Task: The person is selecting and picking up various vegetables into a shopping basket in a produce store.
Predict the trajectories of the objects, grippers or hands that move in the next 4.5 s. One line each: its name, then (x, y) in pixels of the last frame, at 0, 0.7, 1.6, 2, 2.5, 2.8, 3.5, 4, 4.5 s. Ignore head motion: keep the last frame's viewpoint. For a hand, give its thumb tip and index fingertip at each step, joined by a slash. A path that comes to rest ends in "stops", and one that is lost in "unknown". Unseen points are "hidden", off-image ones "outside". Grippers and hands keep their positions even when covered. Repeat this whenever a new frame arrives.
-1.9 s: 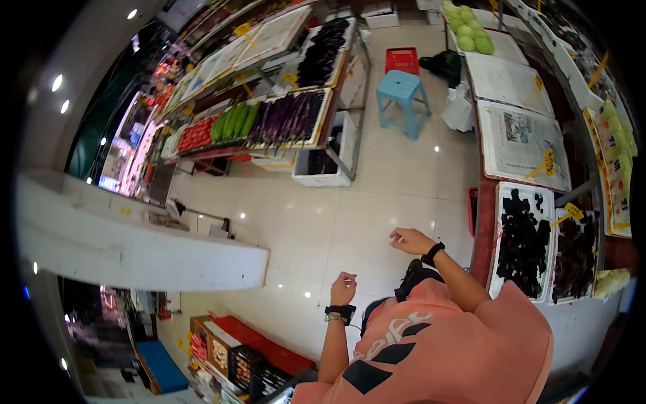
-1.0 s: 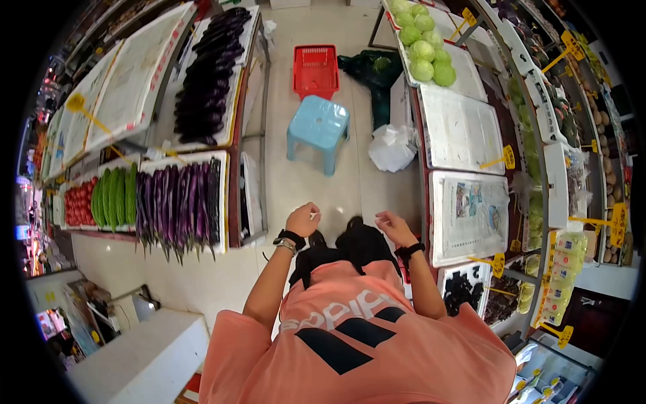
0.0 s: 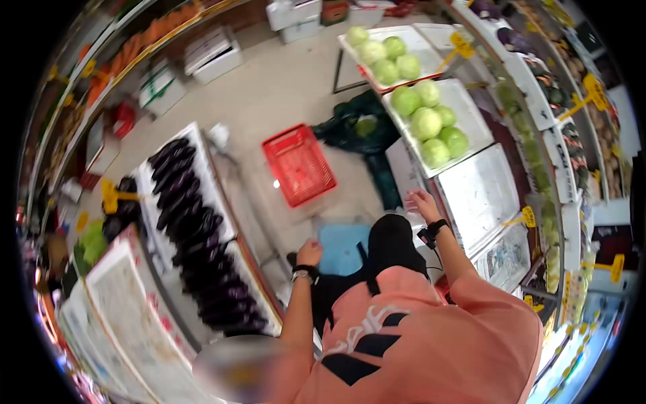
small green cabbage: (435, 153) (432, 148) (318, 151) (288, 175) (299, 188) stops
round green cabbage: (406, 101) (406, 101) (406, 101) (406, 101) (406, 101) (406, 101) (406, 101) (402, 98) (393, 91)
left hand: (322, 246)/(317, 243) (304, 192)/(301, 189) (282, 194)/(280, 189) (253, 151)/(251, 150) (249, 161)/(246, 162) (250, 160)/(248, 161) (259, 155)/(257, 154) (266, 153)/(263, 153) (267, 150)/(264, 150)
right hand: (411, 193)/(408, 193) (424, 157)/(444, 143) (321, 161)/(320, 137) (291, 183)/(282, 165) (300, 194)/(292, 182) (301, 197)/(291, 185) (398, 121)/(413, 104) (392, 104)/(404, 83) (401, 90)/(392, 85)

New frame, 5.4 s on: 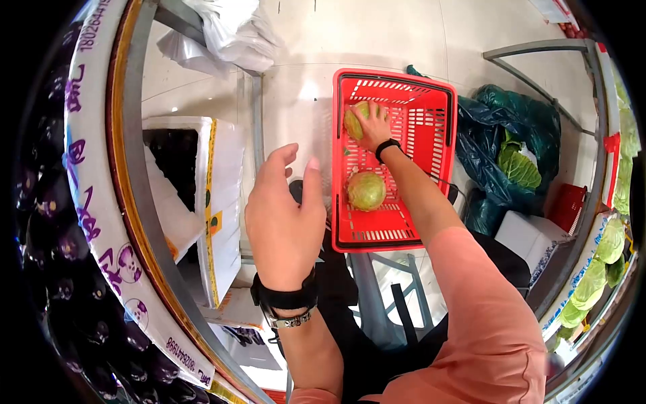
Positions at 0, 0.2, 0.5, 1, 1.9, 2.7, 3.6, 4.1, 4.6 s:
pale green cabbage: hidden hidden hidden (589, 284) (573, 283) (392, 158) stops
left hand: (310, 166)/(292, 154) (320, 161)/(300, 145) (332, 164)/(314, 145) (372, 155)/(353, 138) (377, 161)/(351, 143) (330, 165)/(307, 150) (352, 165)/(328, 150) (350, 167)/(329, 151) (364, 166)/(344, 145)
right hand: (355, 137)/(351, 106) (357, 141)/(359, 104) (518, 150)/(540, 115) (587, 291)/(606, 285) (575, 340)/(600, 272) (391, 180)/(386, 150) (353, 136)/(353, 107) (354, 128)/(355, 102) (598, 252)/(613, 230)

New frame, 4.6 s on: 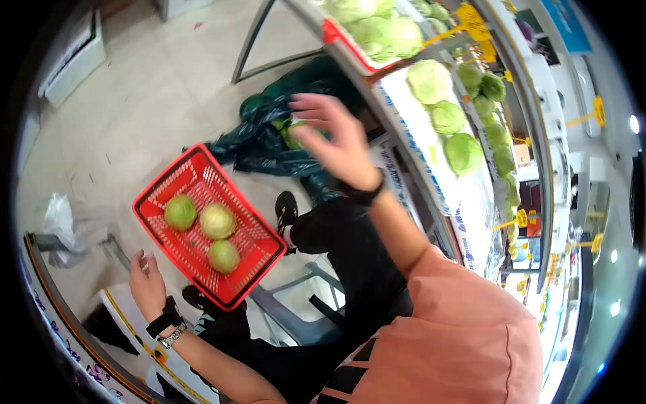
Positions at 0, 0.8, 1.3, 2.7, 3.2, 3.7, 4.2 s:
smooth bright green cabbage: (463, 154) (466, 152) (372, 206) (197, 189) stops
small leafy green cabbage: (448, 118) (448, 118) (448, 118) (448, 118) (447, 117) (441, 128) (195, 251)
left hand: (149, 256)/(141, 252) (164, 248)/(153, 249) (153, 257)/(145, 260) (138, 276)/(130, 275) (147, 258)/(137, 258) (149, 259)/(140, 257) (134, 278)/(126, 281)
right hand: (297, 132)/(302, 99) (468, 153)/(481, 141) (389, 258)/(401, 169) (256, 132)/(252, 84) (440, 111)/(457, 100) (481, 124)/(448, 112) (204, 265)/(179, 246)

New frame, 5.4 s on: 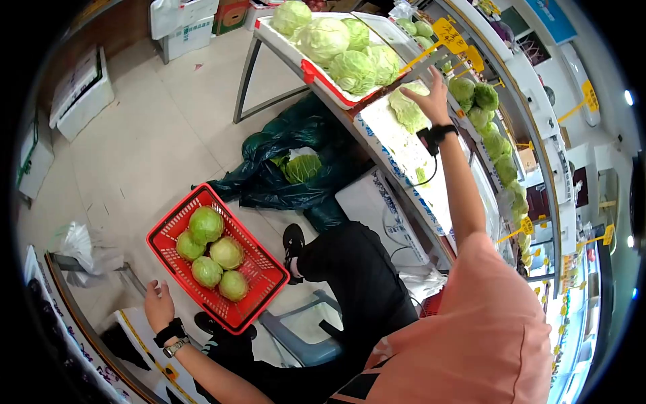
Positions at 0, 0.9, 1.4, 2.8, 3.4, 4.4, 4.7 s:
whitish green cabbage: (410, 105) (330, 171) (243, 279) (250, 274) stops
wrinkled green cabbage: (352, 71) (352, 71) (352, 71) (350, 69) (357, 76) (174, 244) (178, 243)
left hand: (162, 283)/(154, 282) (162, 279)/(153, 277) (151, 295)/(144, 297) (169, 274)/(160, 273) (170, 271)/(160, 272) (158, 291)/(152, 292) (163, 283)/(154, 282)
right hand: (401, 92)/(432, 68) (342, 214)/(349, 139) (256, 286)/(227, 286) (338, 80)/(355, 45) (390, 61)/(354, 60) (181, 264)/(159, 242) (200, 168)/(198, 137)

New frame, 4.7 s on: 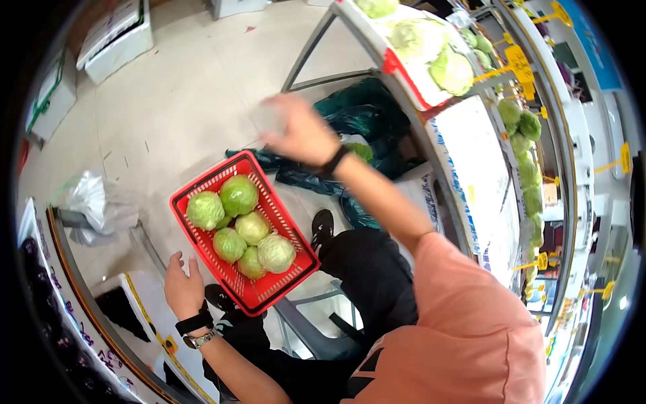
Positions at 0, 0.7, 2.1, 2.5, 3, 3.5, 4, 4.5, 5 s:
light green cabbage: (451, 73) (449, 71) (252, 234) (250, 229) (257, 227) stops
large pale cabbage: (417, 41) (417, 41) (417, 41) (417, 41) (417, 41) (410, 39) (429, 47) (254, 273) (249, 273)
left hand: (190, 260)/(178, 255) (197, 254)/(183, 252) (175, 273)/(165, 273) (183, 267)/(172, 266) (189, 261)/(178, 257) (198, 254)/(184, 251) (192, 260)/(179, 257) (178, 275)/(166, 273) (177, 276)/(165, 274)
right hand: (266, 138)/(270, 101) (442, 72)/(464, 56) (258, 255)/(236, 231) (259, 248)/(242, 222) (292, 177)/(287, 149) (401, 44)/(422, 19) (468, 56)/(444, 43) (276, 292)/(242, 282) (262, 288)/(235, 289)

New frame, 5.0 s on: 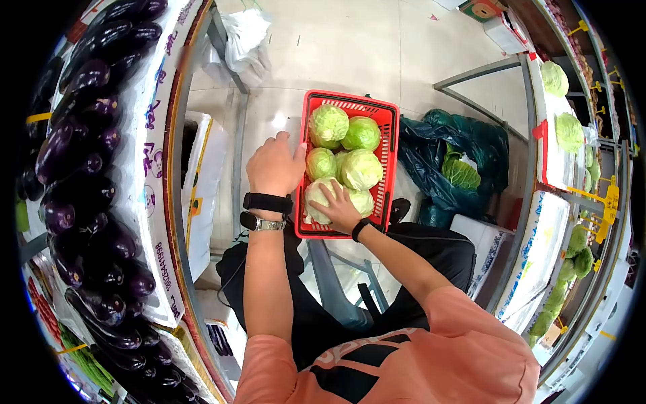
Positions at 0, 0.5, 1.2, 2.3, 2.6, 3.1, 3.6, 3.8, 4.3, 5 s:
long purple eggplant: hidden hidden hidden outside outside (125, 384) (124, 399) outside (383, 339) (365, 198)
left hand: (301, 147)/(284, 138) (311, 146)/(297, 134) (369, 384)/(333, 356) (168, 403)/outside (158, 401)/(129, 394) (137, 383)/(108, 380) outside/(120, 399) unknown
right hand: (331, 219)/(311, 202) (328, 227)/(318, 197) (475, 179)/(466, 168) (443, 163)/(431, 155) (453, 167)/(442, 159) (453, 167)/(445, 162) (454, 165)/(446, 160) (451, 164)/(442, 157) (463, 184)/(454, 177) (480, 186)/(471, 180)

